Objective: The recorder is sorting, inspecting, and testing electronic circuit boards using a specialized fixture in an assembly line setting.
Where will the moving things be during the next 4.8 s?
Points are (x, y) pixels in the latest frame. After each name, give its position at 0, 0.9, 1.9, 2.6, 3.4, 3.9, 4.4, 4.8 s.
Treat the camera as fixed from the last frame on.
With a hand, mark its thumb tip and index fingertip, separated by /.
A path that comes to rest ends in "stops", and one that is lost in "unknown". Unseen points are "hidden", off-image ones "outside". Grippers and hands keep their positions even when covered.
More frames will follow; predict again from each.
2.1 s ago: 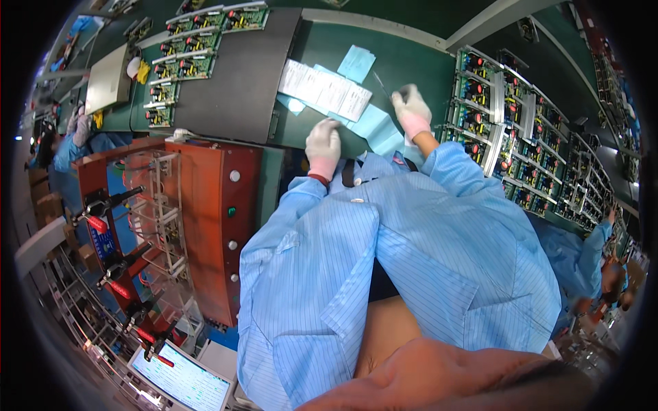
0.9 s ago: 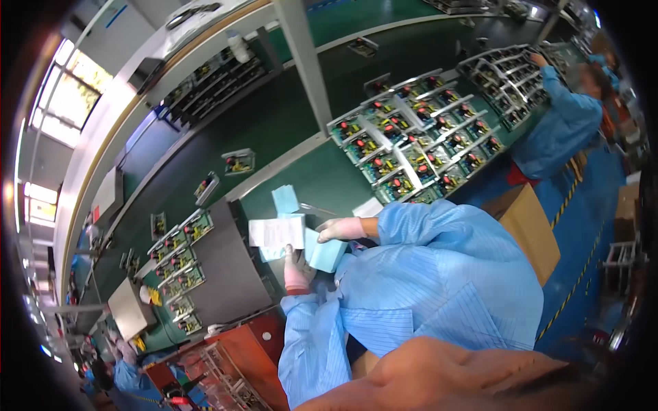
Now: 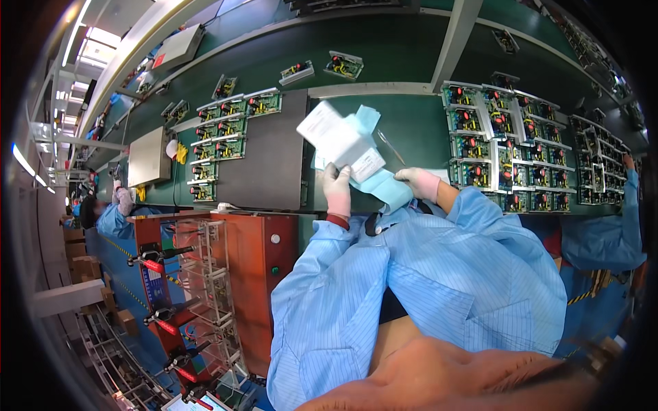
white printed paper forms: (340, 141) (347, 149) (326, 154) stops
long light-blue paper sheet: (378, 182) hidden (344, 152) stops
left hand: (348, 172)/(342, 158) (350, 163)/(345, 153) (358, 199)/(359, 194) (358, 195)/(358, 193) (360, 198)/(359, 197) (362, 199)/(360, 198) (345, 212)/(340, 206) (363, 201)/(361, 199)
right hand: (396, 178)/(388, 177) (366, 145)/(366, 134) (398, 179)/(396, 167) (394, 176)/(393, 173) (378, 187)/(377, 185) (385, 187)/(384, 186) (381, 220)/(363, 207) (339, 278)/(331, 270)

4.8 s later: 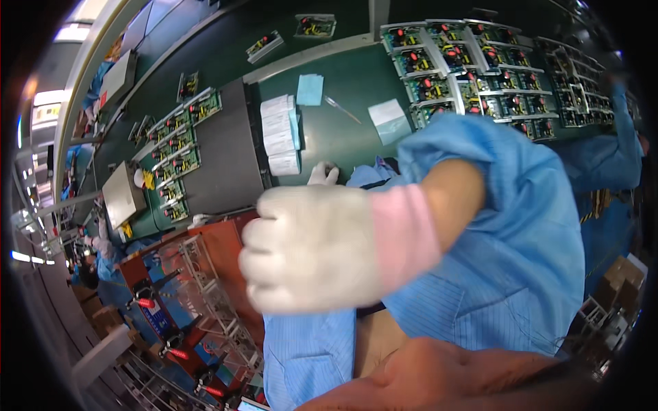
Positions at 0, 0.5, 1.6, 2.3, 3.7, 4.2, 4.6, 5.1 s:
left hand: (334, 170)/(332, 168) (341, 170)/(338, 165) (316, 232)/(315, 226) (314, 279)/(315, 275) (313, 272)/(317, 269) stops
right hand: (289, 276)/(278, 270) (354, 191)/(350, 183) (315, 266)/(313, 265) (222, 403)/(237, 404) (253, 388)/(269, 387) (302, 252)/(310, 253) stops

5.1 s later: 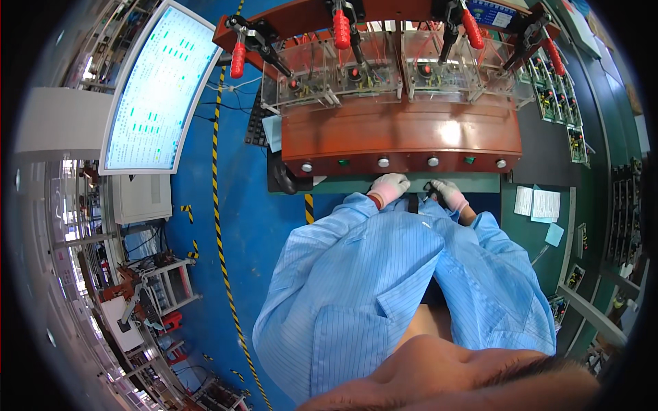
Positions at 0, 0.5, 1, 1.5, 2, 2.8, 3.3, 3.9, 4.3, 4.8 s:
left hand: (407, 184)/(402, 185) (405, 186)/(400, 187) (394, 180)/(389, 184) (393, 183)/(382, 185) (404, 188)/(389, 184) (404, 187)/(386, 178) (411, 195)/(394, 182) (411, 195)/(396, 179) (412, 196)/(400, 180) (416, 199)/(410, 195)
right hand: (433, 182)/(428, 189) (430, 184)/(425, 192) (422, 182)/(417, 189) (414, 178)/(410, 184) (410, 170)/(406, 177) (425, 177)/(420, 186) (427, 176)/(422, 188) (434, 178)/(428, 188) (436, 179)/(430, 189) (436, 179)/(434, 189)

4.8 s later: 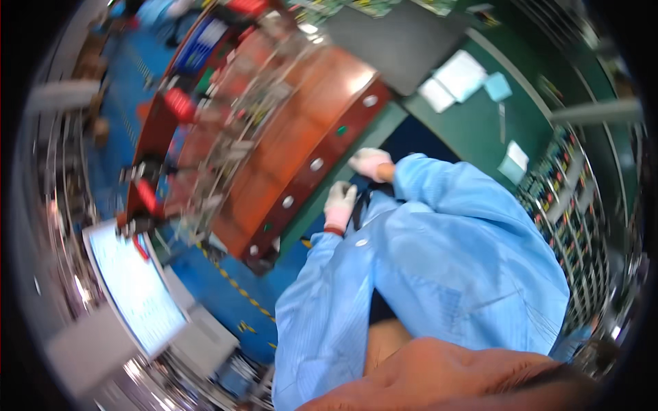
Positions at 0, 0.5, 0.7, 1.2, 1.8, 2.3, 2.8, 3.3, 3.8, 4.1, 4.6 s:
left hand: (352, 189)/(347, 189) (327, 210)/(322, 206) (329, 211)/(323, 207) (325, 205)/(319, 208) (336, 199)/(330, 202) (328, 195)/(326, 196) (332, 191)/(332, 193) (336, 187)/(337, 189) stops
right hand: (351, 159)/(361, 164) (339, 177)/(344, 176) (332, 187)/(334, 186) (337, 183)/(336, 186) (337, 178)/(340, 178) (338, 176)/(342, 183) (342, 170)/(344, 175) (347, 162)/(352, 168) stops

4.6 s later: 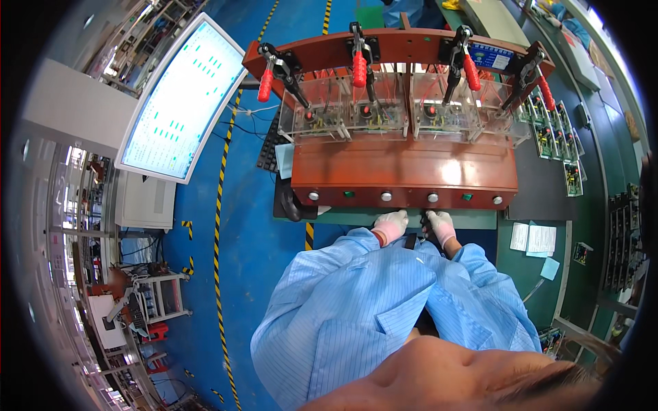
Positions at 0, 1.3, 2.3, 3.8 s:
red-handled toggle clamp: (471, 73) (471, 73) (459, 86) (465, 51)
green circuit board: (436, 115) (436, 115) (436, 115) (447, 127)
left hand: (405, 219)/(401, 219) (410, 216)/(406, 216) (457, 189)/(457, 175) (450, 149)/(449, 130)
right hand: (430, 211)/(427, 221) (437, 209)/(435, 218) (448, 85)/(439, 63) outside

